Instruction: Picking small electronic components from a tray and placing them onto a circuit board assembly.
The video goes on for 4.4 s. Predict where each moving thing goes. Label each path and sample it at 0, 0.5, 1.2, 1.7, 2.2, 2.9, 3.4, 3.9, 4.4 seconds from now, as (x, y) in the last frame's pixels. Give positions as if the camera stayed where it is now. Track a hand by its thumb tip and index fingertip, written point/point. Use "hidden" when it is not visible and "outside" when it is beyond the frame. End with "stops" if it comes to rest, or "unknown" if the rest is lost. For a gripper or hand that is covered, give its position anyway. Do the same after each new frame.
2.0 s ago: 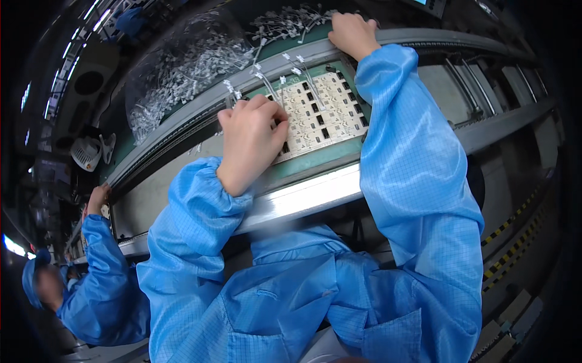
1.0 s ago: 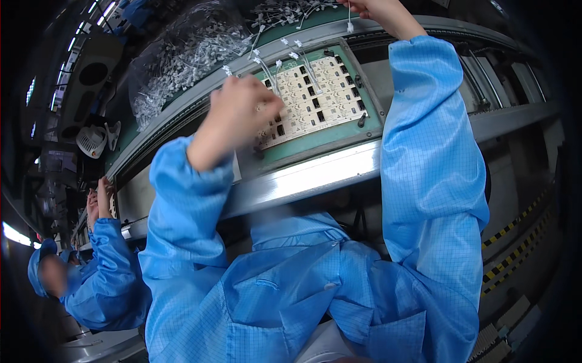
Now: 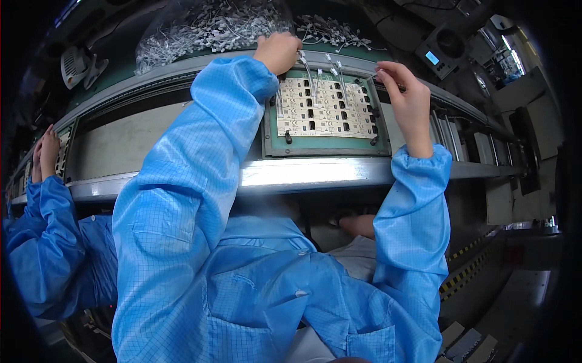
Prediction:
long white wire with connectors: (376, 73) (312, 83) (313, 86) (313, 85) (315, 87) stops
short white wire with connectors: hidden (297, 39) (281, 55) (270, 55) (279, 78) (284, 97) (291, 97) (290, 107) (290, 107)
long white wire with connectors: hidden hidden hidden hidden (306, 42) (360, 72) (370, 73) (383, 75) (394, 85)
left hand: (292, 50)/(295, 49) (292, 45)/(292, 46) (280, 56)/(287, 49) (276, 57)/(282, 50) (277, 118)/(282, 111) (275, 131)/(276, 127) (276, 128)/(279, 126) (296, 85)/(293, 83) (285, 48)/(298, 47)
right hand: (381, 72)/(379, 61) (329, 112)/(328, 107) (330, 116)/(331, 113) (341, 116)/(331, 110) (308, 46)/(302, 42) (354, 54)/(351, 48) (369, 53)/(364, 44) (385, 87)/(380, 79) (392, 91)/(387, 79)

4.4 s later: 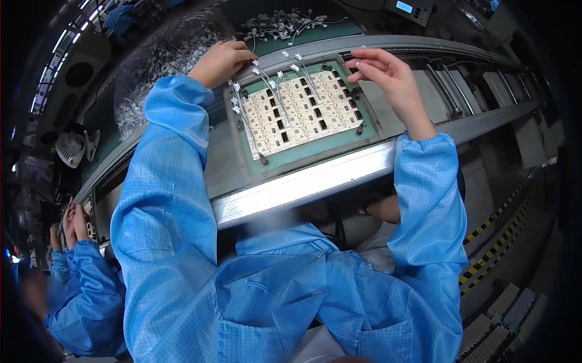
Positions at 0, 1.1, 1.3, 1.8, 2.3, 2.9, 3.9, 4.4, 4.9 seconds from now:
long white wire with connectors: (358, 57) (328, 74) (327, 64) (318, 86) (320, 86) hidden (324, 92) (324, 92) hidden
short white wire with connectors: (253, 60) (253, 101) (261, 105) (272, 111) (268, 105) (296, 100) (295, 111) (296, 114) hidden
left hand: (242, 63)/(254, 57) (248, 111)/(248, 104) (256, 116)/(255, 111) (263, 125)/(264, 118) (269, 123)/(265, 118) (301, 123)/(299, 121) (296, 139)/(293, 137) (295, 137)/(293, 134) (300, 133)/(297, 131)
right hand: (360, 65)/(351, 53) (336, 87)/(334, 84) (340, 81)/(335, 72) (339, 108)/(335, 104) (346, 114)/(340, 109) (293, 41)/(305, 35) (316, 20)/(319, 18) (341, 5)/(341, 7) (379, 53)/(373, 48)

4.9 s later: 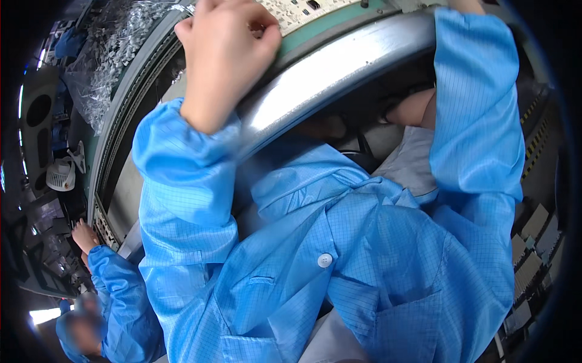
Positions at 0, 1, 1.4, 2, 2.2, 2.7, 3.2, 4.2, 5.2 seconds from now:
left hand: (277, 30)/(273, 30) (296, 38)/(288, 40) outside outside outside outside outside outside outside
right hand: outside (355, 2)/outside outside outside outside outside outside outside outside

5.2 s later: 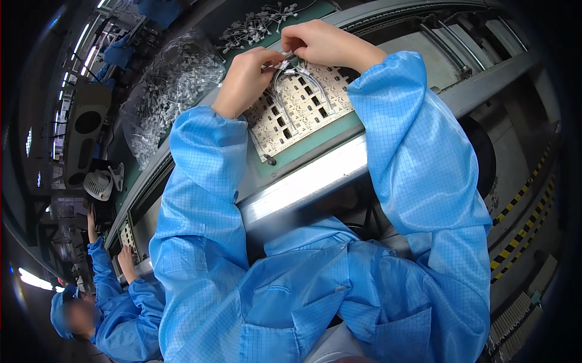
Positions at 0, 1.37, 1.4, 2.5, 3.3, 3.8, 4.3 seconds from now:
left hand: (273, 69)/(284, 57) (231, 77)/(220, 79) (234, 80)/(221, 82) (257, 81)/(265, 71) (252, 85)/(265, 71) (243, 84)/(255, 73) (205, 131)/(210, 116)
right hand: (296, 53)/(281, 50) (310, 33)/(296, 35) (309, 33)/(297, 36) (294, 52)/(285, 55) (301, 41)/(293, 44) (304, 39)/(296, 41) (310, 31)/(292, 29)

